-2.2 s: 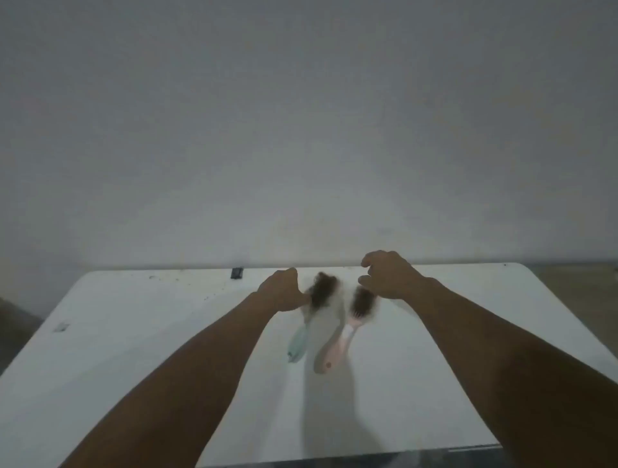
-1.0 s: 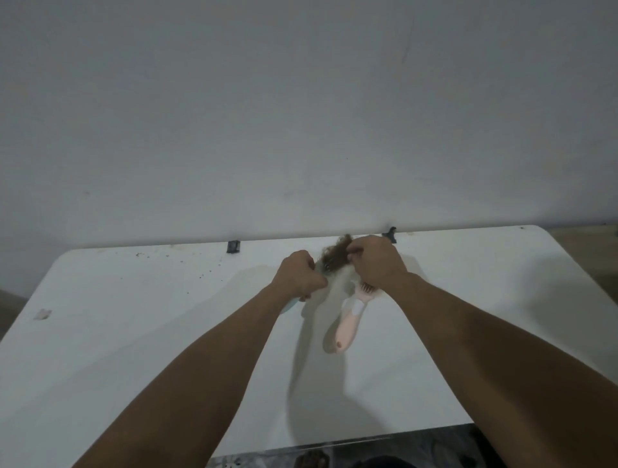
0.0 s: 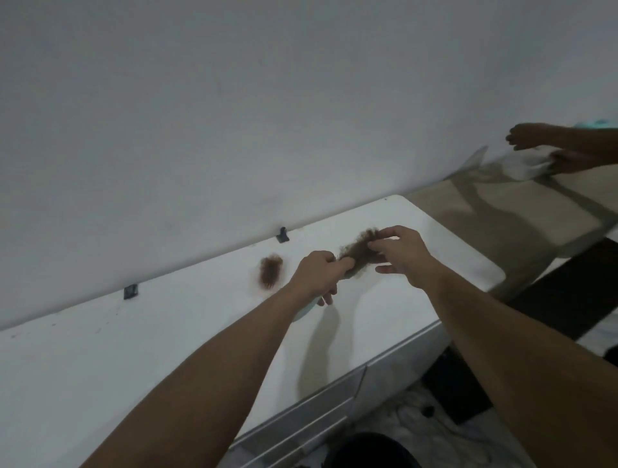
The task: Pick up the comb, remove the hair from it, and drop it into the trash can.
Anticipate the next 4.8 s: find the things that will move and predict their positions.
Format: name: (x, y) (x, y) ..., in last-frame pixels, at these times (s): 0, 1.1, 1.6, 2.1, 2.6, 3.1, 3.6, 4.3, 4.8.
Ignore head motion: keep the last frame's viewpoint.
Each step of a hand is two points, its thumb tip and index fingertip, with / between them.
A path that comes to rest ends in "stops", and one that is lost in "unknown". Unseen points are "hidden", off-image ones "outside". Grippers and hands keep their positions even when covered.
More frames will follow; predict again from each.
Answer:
mint green hairbrush: (340, 270) (379, 418) outside outside outside outside outside outside outside
clump of brown hair: (361, 252) (414, 402) outside outside outside outside outside outside outside
left hand: (352, 262)/(339, 277) (403, 410)/(389, 413) outside outside outside outside stops
right hand: (371, 247)/(376, 239) (421, 395)/(423, 380) outside/(395, 463) outside outside outside outside outside outside

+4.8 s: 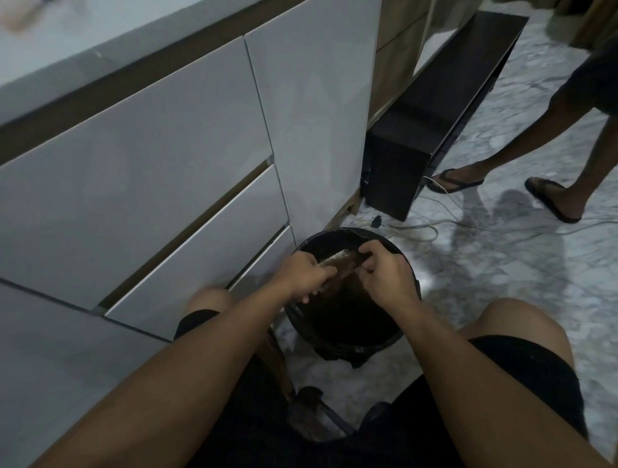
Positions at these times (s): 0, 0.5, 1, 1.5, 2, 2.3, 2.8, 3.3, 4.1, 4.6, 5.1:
left hand: (333, 268)/(322, 277) (333, 273)/(322, 279) (330, 273)/(318, 280) (326, 273)/(319, 274) (326, 269)/(320, 269) (331, 270)/(320, 269) (328, 273)/(323, 273) (324, 266)/(320, 270) (324, 263)/(321, 269) (323, 262)/(320, 269) (332, 257)/(327, 260)
right hand: (361, 269)/(360, 252) (350, 275)/(346, 250) (369, 268)/(361, 258) (354, 267)/(350, 267) (357, 273)/(354, 258) (358, 265)/(352, 263) (345, 276)/(343, 246) (340, 283)/(343, 259) (329, 281)/(340, 251) (366, 264)/(364, 262) (333, 276)/(354, 257)

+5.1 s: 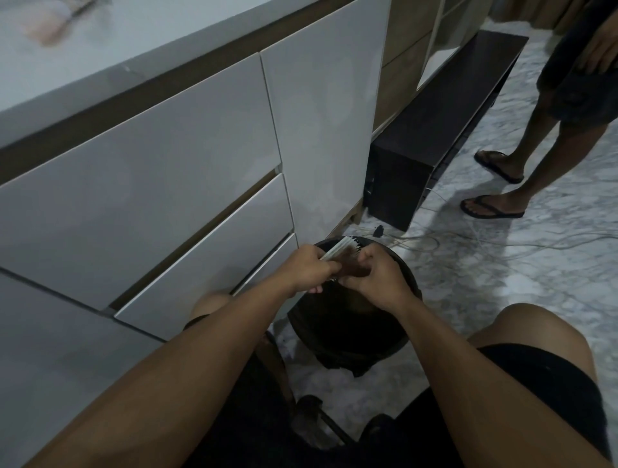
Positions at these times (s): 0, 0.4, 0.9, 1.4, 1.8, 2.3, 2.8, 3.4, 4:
clump of brown hair: (352, 273) (349, 270) (347, 271) (351, 268) (350, 272) (352, 270) (355, 284) (350, 279) (354, 286)
left hand: (337, 265)/(332, 268) (328, 265)/(322, 271) (328, 268)/(323, 274) (324, 266)/(315, 274) (329, 261)/(326, 271) (329, 260)/(326, 271) (334, 263)/(329, 275) (335, 256)/(328, 269) (332, 263)/(328, 274)
right hand: (338, 283)/(359, 265) (359, 270)/(365, 270) (335, 286)/(345, 251) (375, 260)/(367, 259) (349, 269)/(353, 256) (358, 269)/(364, 271) (349, 269)/(345, 247) (343, 276)/(349, 251) (348, 274)/(351, 260)

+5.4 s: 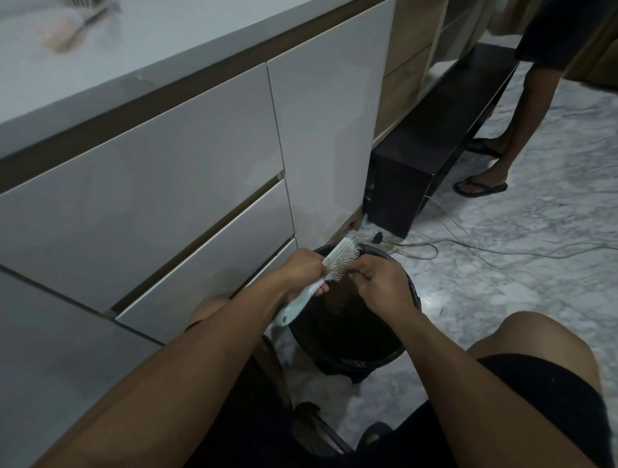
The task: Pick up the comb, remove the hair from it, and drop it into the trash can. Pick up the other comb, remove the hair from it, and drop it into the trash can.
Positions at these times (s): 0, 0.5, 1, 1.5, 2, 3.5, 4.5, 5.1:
mint green hairbrush: (318, 281) (320, 275) (318, 269) (329, 268) (316, 259) (324, 279) outside outside
clump of brown hair: (344, 291) (348, 292) (358, 299) (352, 304) (358, 309) hidden hidden hidden
left hand: (323, 271)/(332, 273) (324, 265)/(330, 266) (319, 265)/(322, 262) (335, 264)/(340, 257) (315, 259)/(316, 257) (334, 282)/(335, 272) (132, 6)/outside outside
right hand: (351, 274)/(345, 269) (346, 276)/(349, 272) (368, 277)/(368, 275) (338, 271)/(337, 272) (352, 280)/(349, 286) (357, 251)/(364, 241) outside outside

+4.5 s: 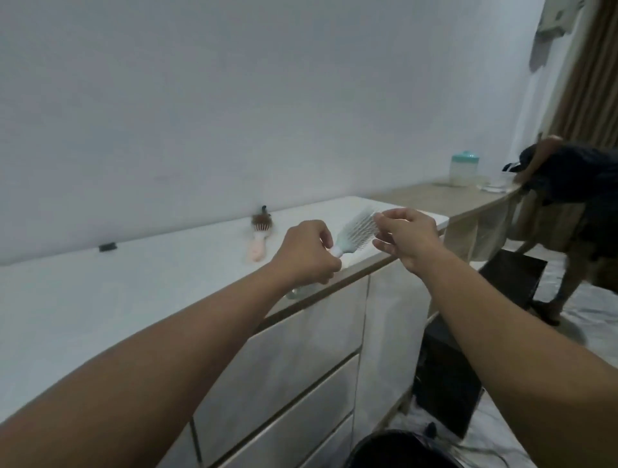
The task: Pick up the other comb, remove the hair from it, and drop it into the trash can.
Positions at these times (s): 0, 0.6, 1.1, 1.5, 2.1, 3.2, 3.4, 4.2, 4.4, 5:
mint green hairbrush: (335, 251) (215, 232) (206, 248) (208, 242) (212, 240) stops
pink hairbrush: (259, 237) (259, 237) (259, 237) (256, 239) (239, 249) (353, 263) (371, 296) (432, 423) (423, 443) (419, 453)
clump of brown hair: (262, 220) (262, 220) (258, 220) (256, 219) (255, 227) (383, 241) (403, 261) (452, 418) (444, 435) (444, 442)
left hand: (333, 264)/(331, 248) (211, 239)/(206, 236) (203, 251)/(199, 251) (200, 244)/(193, 242) (247, 250)/(232, 243) (366, 269)/(359, 254) (410, 279)/(391, 284) (443, 435)/(433, 442) (456, 454)/(428, 467) (441, 456)/outside
right hand: (374, 217)/(382, 218) (245, 209)/(245, 195) (243, 229)/(225, 222) (263, 224)/(258, 230) (264, 222)/(259, 215) (392, 240)/(384, 228) (410, 267)/(406, 250) (463, 427)/(454, 396) (453, 441)/(444, 424) (453, 451)/(441, 426)

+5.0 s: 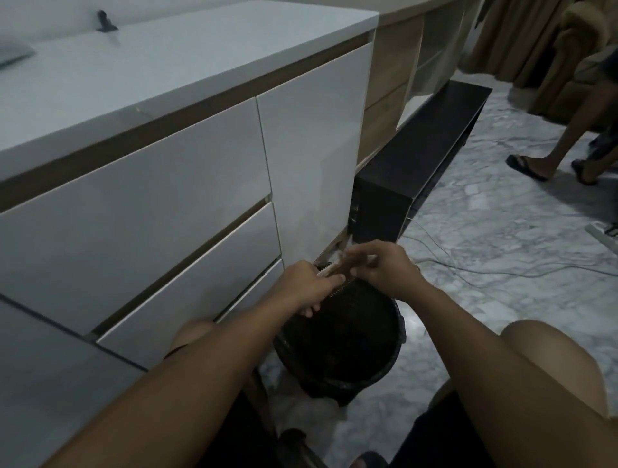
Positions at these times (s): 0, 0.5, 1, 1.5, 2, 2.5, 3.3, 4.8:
pink hairbrush: (321, 278) (325, 276) (323, 277) (321, 277) (313, 274) (313, 273) (314, 278) (312, 287)
left hand: (342, 276)/(324, 294) (344, 275)/(325, 293) (339, 272)/(321, 292) (342, 272)/(326, 292) (327, 271)/(310, 294) (328, 267)/(314, 290) (321, 274)/(314, 292) (321, 266)/(324, 283)
right hand: (353, 271)/(345, 252) (377, 256)/(368, 245) (376, 253)/(366, 249) (351, 267)/(350, 262) (370, 261)/(371, 257) (343, 271)/(340, 258) (351, 264)/(349, 257) (360, 257)/(361, 257)

